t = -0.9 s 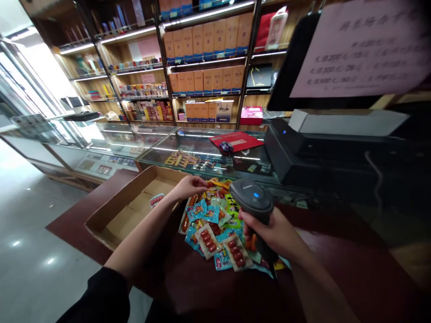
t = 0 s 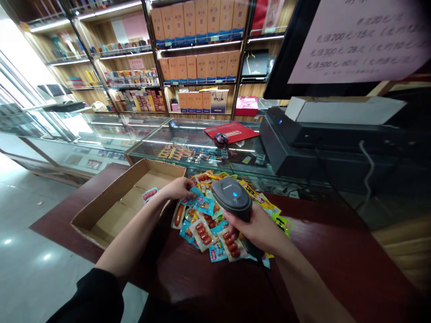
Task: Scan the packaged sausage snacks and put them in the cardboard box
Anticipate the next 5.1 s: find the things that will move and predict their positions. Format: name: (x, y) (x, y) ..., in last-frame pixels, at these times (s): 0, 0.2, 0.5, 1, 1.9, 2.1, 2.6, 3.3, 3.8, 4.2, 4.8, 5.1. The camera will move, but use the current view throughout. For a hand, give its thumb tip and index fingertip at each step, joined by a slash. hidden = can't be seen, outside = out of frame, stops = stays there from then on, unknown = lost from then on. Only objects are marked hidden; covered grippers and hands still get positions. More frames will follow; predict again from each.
gray barcode scanner: (234, 200) (221, 205) (217, 207) (218, 207) (216, 210) (215, 211) (241, 196) (242, 198) (233, 201) (218, 209) stops
blue sausage packet: (193, 196) (193, 180) (194, 177) (195, 177) (161, 172) (134, 186) (132, 202) (129, 225) stops
blue sausage packet: (205, 205) (205, 205) (205, 205) (205, 205) (205, 205) (205, 205) (205, 205) (208, 205) (202, 201) (198, 181) stops
left hand: (197, 197)/(196, 193) (196, 179)/(196, 177) (195, 174)/(195, 172) (195, 175)/(196, 172) (163, 170)/(163, 167) (136, 169)/(137, 167) (187, 170)/(186, 168) (205, 209)/(210, 199) (204, 204)/(200, 198) (201, 184)/(198, 181) stops
right hand: (223, 215)/(229, 218) (214, 221)/(219, 222) (209, 222)/(216, 226) (209, 221)/(217, 224) unknown

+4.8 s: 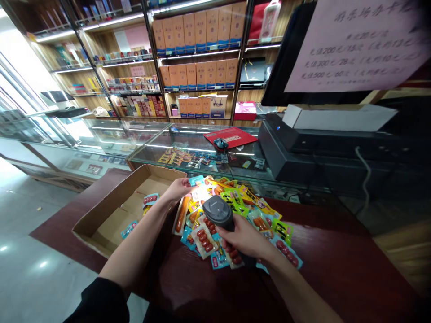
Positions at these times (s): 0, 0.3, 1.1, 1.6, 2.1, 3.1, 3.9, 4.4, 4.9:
gray barcode scanner: (220, 214) (219, 214) (220, 218) (238, 205) (243, 202) (236, 206) (221, 216) (226, 210) (228, 209)
blue sausage packet: (198, 187) (198, 187) (138, 187) (112, 226) stops
green sausage packet: hidden hidden hidden hidden (220, 200) hidden (205, 187) stops
left hand: (201, 189)/(199, 187) (201, 189)/(199, 187) (133, 183)/(130, 182) (182, 182)/(177, 180) (217, 200)/(212, 195) unknown
right hand: (214, 230)/(218, 229) (214, 230)/(217, 227) (211, 232)/(217, 229) (229, 219)/(234, 220) (236, 215)/(240, 213) (230, 219)/(233, 218) (218, 231)/(220, 229) (221, 224)/(225, 224) (222, 223)/(226, 221)

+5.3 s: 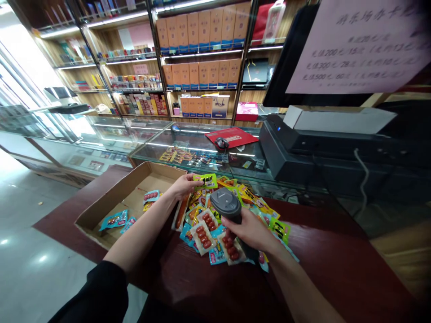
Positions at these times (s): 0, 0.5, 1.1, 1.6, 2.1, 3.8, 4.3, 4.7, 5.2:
gray barcode scanner: (227, 206) (221, 213) (255, 198) (255, 195) (253, 196) hidden (227, 208) (227, 208) (259, 197)
green sausage packet: (205, 180) (145, 178) (140, 195) (135, 209) stops
green sausage packet: hidden hidden hidden (229, 197) (226, 198) (204, 181) (172, 170) (123, 220) (123, 220)
left hand: (205, 184)/(201, 180) (139, 178)/(136, 174) (187, 182)/(183, 179) (224, 195)/(220, 190) (228, 199)/(224, 195) (202, 180)/(195, 179) (163, 172)/(158, 171) (124, 179)/(121, 177) (205, 180)/(199, 177)
right hand: (221, 220)/(225, 218) (212, 228)/(218, 226) (243, 209)/(248, 212) (247, 207)/(251, 206) (245, 207)/(250, 207) unknown

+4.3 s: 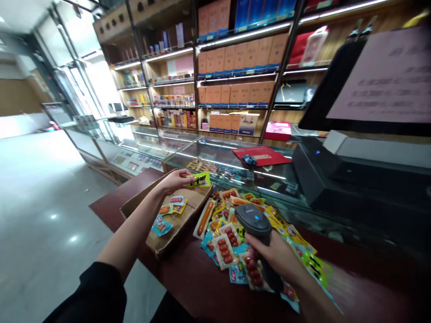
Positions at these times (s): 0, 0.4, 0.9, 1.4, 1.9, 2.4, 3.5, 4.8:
gray barcode scanner: (255, 224) (255, 225) (291, 220) (295, 217) (285, 218) (253, 226) (252, 226) (285, 218)
green sausage packet: (200, 179) (153, 216) stops
green sausage packet: hidden hidden hidden (254, 219) (243, 214) (231, 202) (231, 205) (162, 197)
left hand: (196, 180)/(191, 179) (165, 180)/(162, 179) (233, 193)/(227, 190) (251, 209)/(253, 203) (244, 208)/(242, 210) (228, 204)/(221, 199) (230, 208)/(229, 202) (217, 191)/(217, 186)
right hand: (244, 233)/(252, 244) (243, 235)/(252, 253) (276, 229)/(281, 237) (282, 226)/(288, 232) (274, 229)/(280, 233) (245, 240)/(249, 242) (244, 240)/(250, 246) (270, 229)/(276, 241)

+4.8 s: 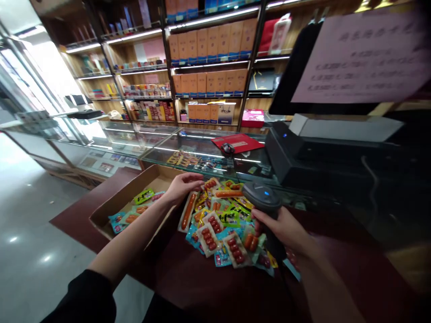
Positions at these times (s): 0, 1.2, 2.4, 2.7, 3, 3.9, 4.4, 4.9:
gray barcode scanner: (263, 200) (260, 203) (239, 211) (239, 211) (235, 216) (258, 205) (267, 202) (269, 201)
green sausage packet: (230, 216) (230, 216) (213, 187) (213, 184) (186, 179) (176, 194) (169, 204) (169, 204)
green sausage packet: hidden hidden hidden hidden hidden (240, 212) (240, 212) (233, 203)
left hand: (200, 182)/(199, 177) (227, 222)/(228, 216) (212, 188)/(211, 185) (213, 185)/(210, 183) (186, 180)/(184, 176) (206, 182)/(204, 179) (230, 204)/(228, 201) unknown
right hand: (251, 212)/(257, 222) (250, 213)/(255, 223) (231, 224)/(237, 226) (231, 225)/(238, 227) (226, 229)/(234, 232) (245, 216)/(252, 225) (257, 212)/(262, 216) (259, 212)/(266, 218)

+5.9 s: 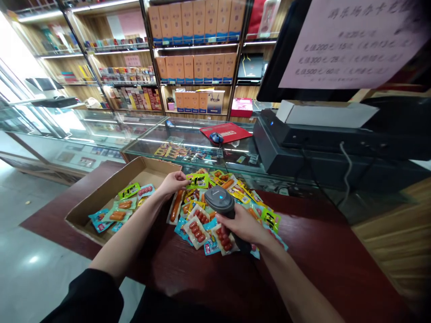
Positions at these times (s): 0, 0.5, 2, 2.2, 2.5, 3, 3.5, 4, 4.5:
gray barcode scanner: (221, 203) (222, 202) (249, 188) (247, 189) (240, 192) (217, 196) (207, 194) (208, 194) (204, 196)
green sausage packet: (197, 180) (197, 180) (131, 193) stops
green sausage packet: hidden hidden (218, 179) (219, 180) (213, 181) (195, 174) (194, 174) (194, 175) (161, 164)
right hand: (214, 217)/(219, 215) (215, 216)/(221, 215) (240, 199)/(245, 204) (238, 200)/(243, 203) (231, 204)/(236, 206) (208, 210)/(214, 209) (199, 208)/(206, 213) (198, 208)/(206, 211) (194, 209)/(202, 215)

